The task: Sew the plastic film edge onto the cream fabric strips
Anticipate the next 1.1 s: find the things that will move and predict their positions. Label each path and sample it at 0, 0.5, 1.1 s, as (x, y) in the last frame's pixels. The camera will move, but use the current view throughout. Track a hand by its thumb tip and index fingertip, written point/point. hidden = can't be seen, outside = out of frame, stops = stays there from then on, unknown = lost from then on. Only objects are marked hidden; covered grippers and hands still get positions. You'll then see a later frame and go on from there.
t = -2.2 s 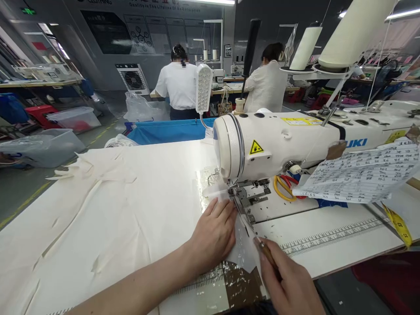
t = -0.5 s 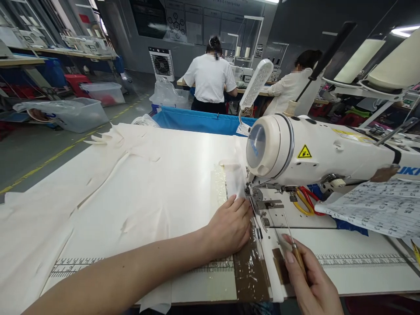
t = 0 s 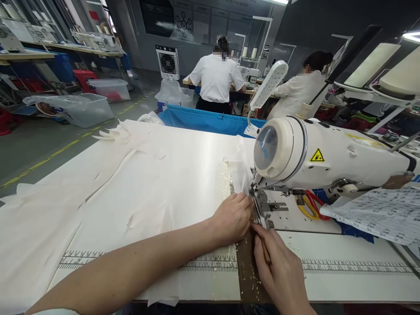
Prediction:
sheer cream fabric strip: (240, 177) (241, 175) (240, 166)
left hand: (251, 217)/(252, 207) (250, 215)/(253, 203) (244, 196)/(252, 193)

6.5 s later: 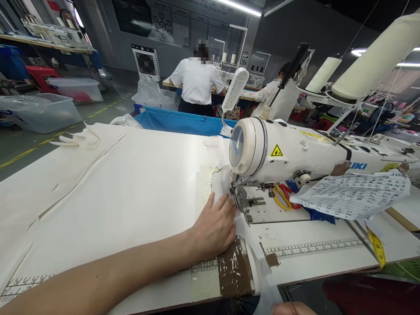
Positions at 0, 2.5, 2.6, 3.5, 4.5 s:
sheer cream fabric strip: (241, 226) (241, 234) (240, 234) (232, 218) (227, 207)
left hand: (237, 224)/(238, 208) (232, 221)/(237, 206) (231, 219)/(236, 206) (229, 196)/(229, 197) (232, 197)/(233, 200)

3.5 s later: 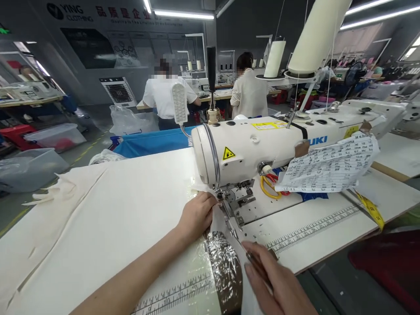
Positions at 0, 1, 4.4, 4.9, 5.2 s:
sheer cream fabric strip: (224, 226) (215, 217) (229, 234) (243, 258) (243, 262)
left hand: (216, 204)/(217, 205) (218, 205)/(221, 207) (212, 223)/(225, 210) (213, 214)/(222, 208) (213, 214)/(224, 207)

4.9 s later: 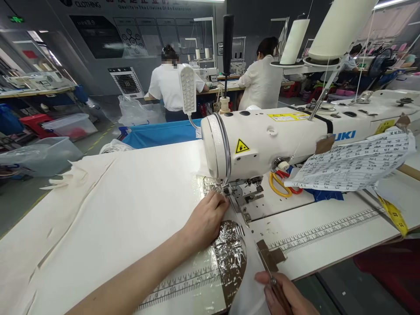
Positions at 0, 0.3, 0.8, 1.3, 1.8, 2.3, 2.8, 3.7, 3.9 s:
wooden-handled awl: hidden hidden (257, 246) (247, 241) (224, 269) (243, 223) (242, 221) stops
sheer cream fabric strip: (248, 254) (248, 258) (241, 256) (231, 253) (221, 241) (225, 232) stops
left hand: (219, 208)/(228, 202) (219, 208)/(230, 202) (223, 212)/(233, 209) (221, 210)/(229, 202) (222, 204)/(225, 207) (222, 199)/(223, 205) stops

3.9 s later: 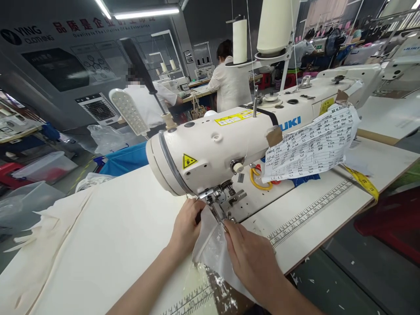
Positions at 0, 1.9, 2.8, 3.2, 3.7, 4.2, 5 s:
wooden-handled awl: (224, 227) (251, 280) (240, 261) (235, 251) (226, 241) (232, 250) (261, 239)
sheer cream fabric strip: (213, 243) (226, 265) (228, 254) (225, 246) (217, 243) (217, 242) (199, 210)
left hand: (206, 211)/(207, 214) (211, 234)/(218, 213) (218, 244)/(220, 218) (217, 242)/(220, 218) (207, 225)/(212, 210) (218, 236)/(218, 217) (219, 242)/(220, 218)
right hand: (231, 234)/(223, 223) (258, 286)/(241, 264) (247, 269)/(233, 252) (243, 259)/(230, 244) (233, 249)/(222, 237) (236, 260)/(225, 246) (249, 243)/(248, 233)

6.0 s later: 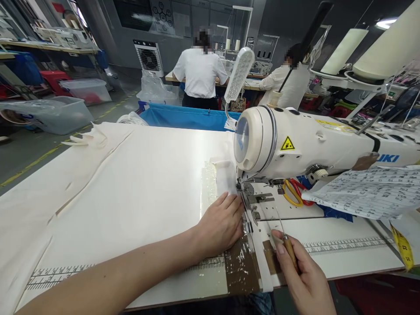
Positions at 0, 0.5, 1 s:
wooden-handled awl: (287, 244) (255, 241) hidden
left hand: (244, 223)/(245, 204) (236, 212)/(240, 201) (235, 209)/(241, 200)
right hand: (278, 245)/(273, 230) (250, 235)/(243, 225) (246, 230)/(240, 219)

